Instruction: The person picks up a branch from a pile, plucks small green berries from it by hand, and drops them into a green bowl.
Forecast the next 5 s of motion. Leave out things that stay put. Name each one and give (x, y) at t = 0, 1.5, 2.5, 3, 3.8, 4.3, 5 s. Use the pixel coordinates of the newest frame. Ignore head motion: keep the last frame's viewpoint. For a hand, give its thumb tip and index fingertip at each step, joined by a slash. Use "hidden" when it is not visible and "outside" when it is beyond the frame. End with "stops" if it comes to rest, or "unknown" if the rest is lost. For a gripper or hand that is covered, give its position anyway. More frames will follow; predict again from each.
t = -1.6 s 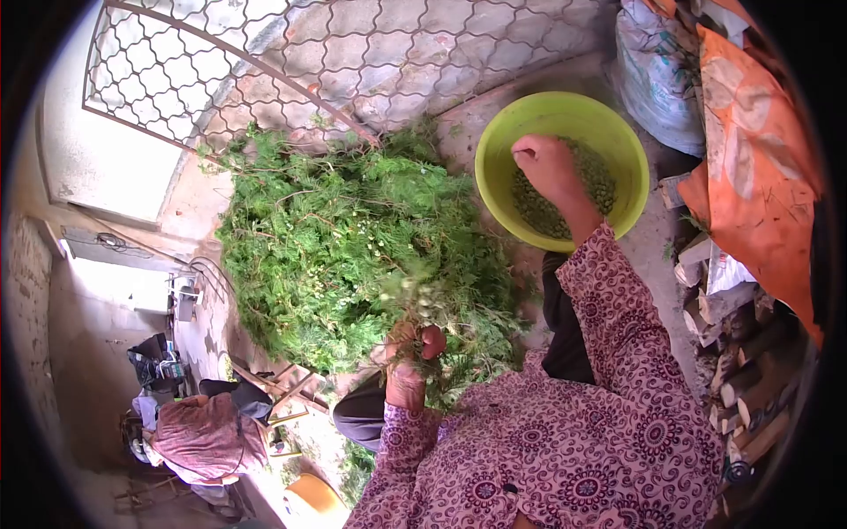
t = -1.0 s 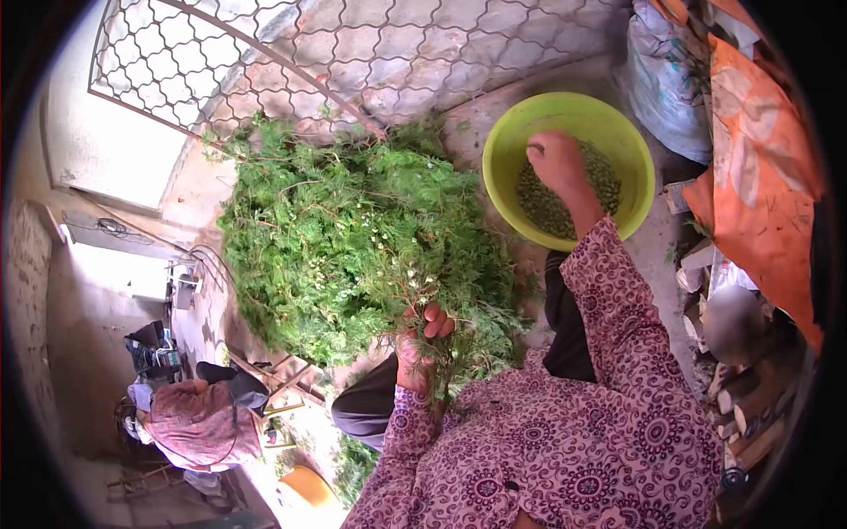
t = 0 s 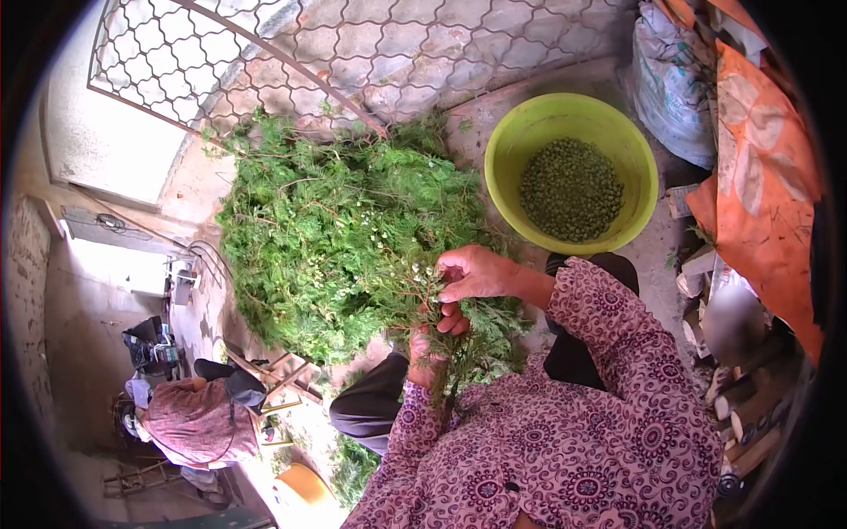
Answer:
left hand: (423, 307)/(443, 290) (409, 292)/(413, 299) (428, 286)/(438, 285) (415, 287)/(424, 288) (423, 288)/(434, 283) (421, 289)/(425, 290) (426, 290)/(430, 292)
right hand: (444, 295)/(445, 284) (464, 262)/(464, 262) (445, 292)/(442, 282) (445, 289)/(444, 285) (444, 298)/(449, 288) (437, 267)/(435, 267) (451, 243)/(450, 241)

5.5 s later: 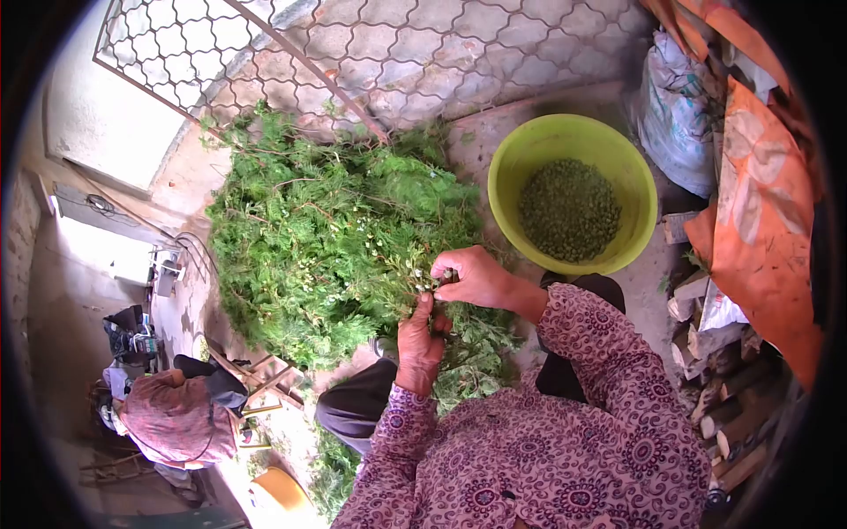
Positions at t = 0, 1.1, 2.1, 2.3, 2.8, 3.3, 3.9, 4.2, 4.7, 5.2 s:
leafy cypress sprig with berries: (418, 283) (360, 243) (377, 238) (371, 241) (359, 246) (362, 245) stops
left hand: (426, 296)/(429, 297) (364, 251)/(369, 252) (387, 252)/(385, 249) (381, 257)/(378, 254) (366, 262)/(365, 261) (370, 261)/(369, 258) (372, 257)/(373, 257) (382, 256)/(381, 256) stops
right hand: (439, 290)/(440, 275) (395, 219)/(397, 216) (403, 235)/(399, 230) (402, 243)/(400, 238) (393, 224)/(388, 222) (387, 246)/(386, 248) (397, 247)/(392, 248) (408, 243)/(405, 240) (396, 221)/(390, 221) (384, 255)/(384, 255)

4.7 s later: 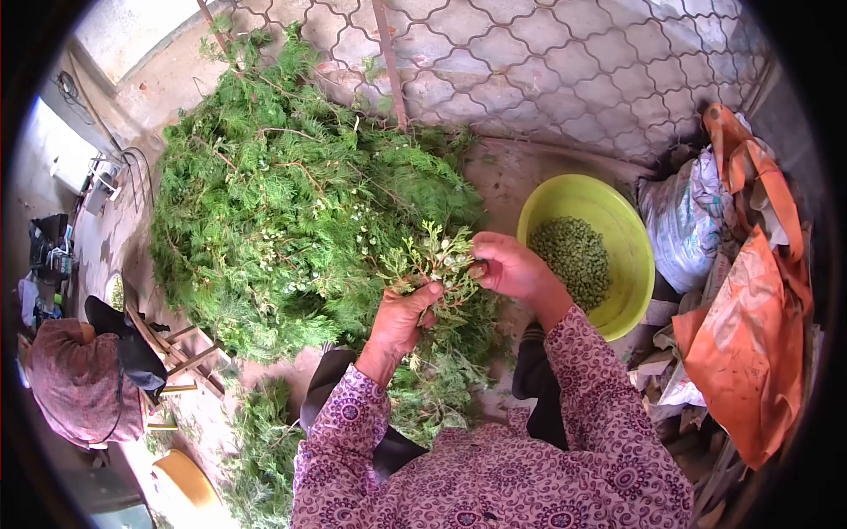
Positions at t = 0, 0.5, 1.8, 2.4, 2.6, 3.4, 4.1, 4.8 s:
leafy cypress sprig with berries: (430, 262) (433, 265) (435, 267) (430, 267) (432, 265) (432, 264) (411, 250) (433, 256)
left hand: (437, 285)/(434, 283) (443, 287)/(441, 286) (449, 291)/(445, 282) (437, 292)/(440, 281) (440, 290)/(442, 282) (440, 286)/(444, 284) (421, 270)/(416, 268) (439, 276)/(436, 269)
right hand: (479, 249)/(469, 245) (458, 287)/(449, 285) (460, 273)/(451, 267) (456, 279)/(450, 275) (451, 280)/(447, 279) (454, 279)/(445, 272) (479, 254)/(469, 267) (558, 206)/(562, 193)

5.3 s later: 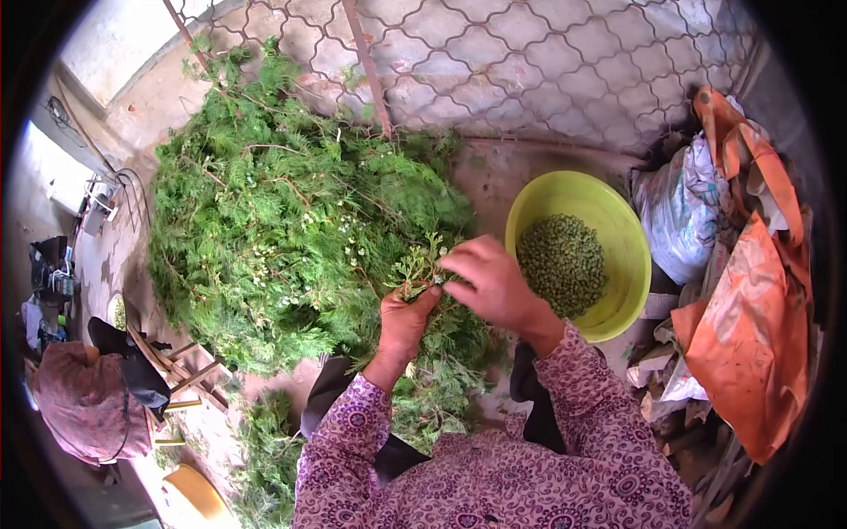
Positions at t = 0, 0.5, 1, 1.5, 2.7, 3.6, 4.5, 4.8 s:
leafy cypress sprig with berries: (421, 270) (430, 273) (435, 291) (434, 298) (421, 298) (411, 290) (422, 307) (427, 314)
left hand: (436, 290)/(435, 283) (437, 296)/(432, 288) (444, 309)/(441, 302) (448, 317)/(447, 304) (433, 313)/(436, 307) (414, 300)/(413, 297) (434, 320)/(440, 312) (436, 329)/(436, 322)
right hand: (453, 283)/(450, 261) (489, 229)/(486, 229) (460, 270)/(447, 273) (458, 291)/(441, 280) (439, 299)/(429, 285) (454, 293)/(435, 284) (442, 306)/(434, 306) (449, 312)/(438, 311)

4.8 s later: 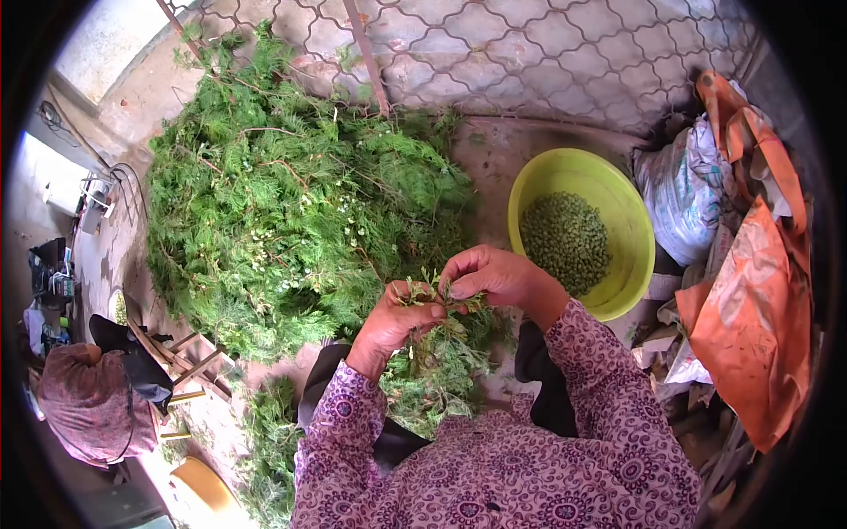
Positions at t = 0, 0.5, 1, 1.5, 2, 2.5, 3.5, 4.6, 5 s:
leafy cypress sprig with berries: (431, 292) (419, 277) (421, 275) (422, 272) (399, 280) (403, 304) (309, 337) hidden hidden
left hand: (441, 308)/(441, 301) (420, 291)/(419, 281) (425, 285)/(423, 283) (427, 284)/(424, 283) (396, 287)/(395, 285) (409, 310)/(409, 308) (272, 333)/(280, 326) (333, 324)/(321, 310) (343, 314)/(331, 297)
right hand: (454, 290)/(443, 289) (459, 264)/(453, 269) (446, 278)/(431, 286) (447, 291)/(439, 287) (476, 286)/(472, 281) (442, 301)/(441, 302) (574, 276)/(577, 268) (503, 306)/(505, 297) (418, 340)/(423, 331)

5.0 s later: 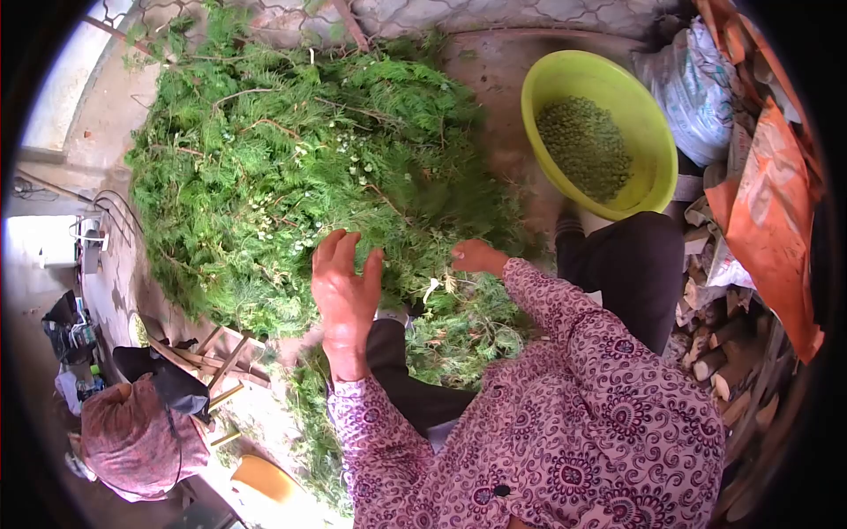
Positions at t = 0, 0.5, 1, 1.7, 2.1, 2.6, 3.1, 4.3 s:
thin long-stemmed cypress branch: hidden (420, 222) (412, 218) (419, 291) (477, 369) (425, 150) (617, 70) (533, 71)
left hand: (373, 254)/(355, 236) (371, 260)/(353, 243) (370, 258)/(352, 243) (414, 251)/(399, 234) (466, 229)/(462, 214) (453, 178)/(453, 167) (503, 180)/(508, 186) (472, 175)/(475, 174)
right hand: (455, 271)/(457, 261) (442, 267)/(447, 256) (424, 260)/(428, 248) (470, 271)/(469, 279) (504, 258)/(493, 251) (481, 179)/(470, 164) (511, 155)/(504, 139) (482, 175)/(486, 174)

